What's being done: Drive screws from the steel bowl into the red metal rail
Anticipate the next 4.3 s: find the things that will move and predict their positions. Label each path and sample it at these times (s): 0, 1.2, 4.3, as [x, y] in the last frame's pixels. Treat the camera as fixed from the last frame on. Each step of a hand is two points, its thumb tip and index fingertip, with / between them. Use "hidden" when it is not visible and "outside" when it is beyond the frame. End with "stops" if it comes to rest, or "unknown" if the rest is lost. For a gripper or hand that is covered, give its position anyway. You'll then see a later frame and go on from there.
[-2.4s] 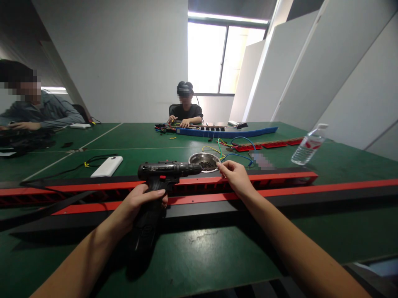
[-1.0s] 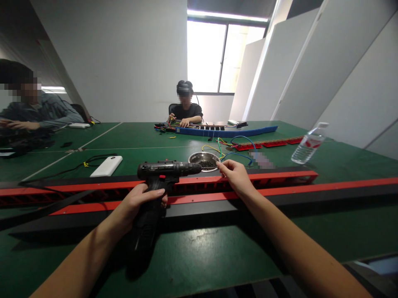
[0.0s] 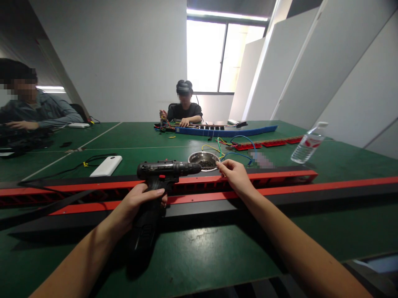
black cordless drill: [155, 194] [156, 194] [172, 145]
small dark screw: [216, 166] [216, 166] [193, 201]
left hand: [167, 189]/[166, 196] [167, 189]/[166, 195] [168, 168]/[158, 147]
right hand: [215, 162]/[220, 170] [215, 162]/[220, 170] [197, 224]/[193, 200]

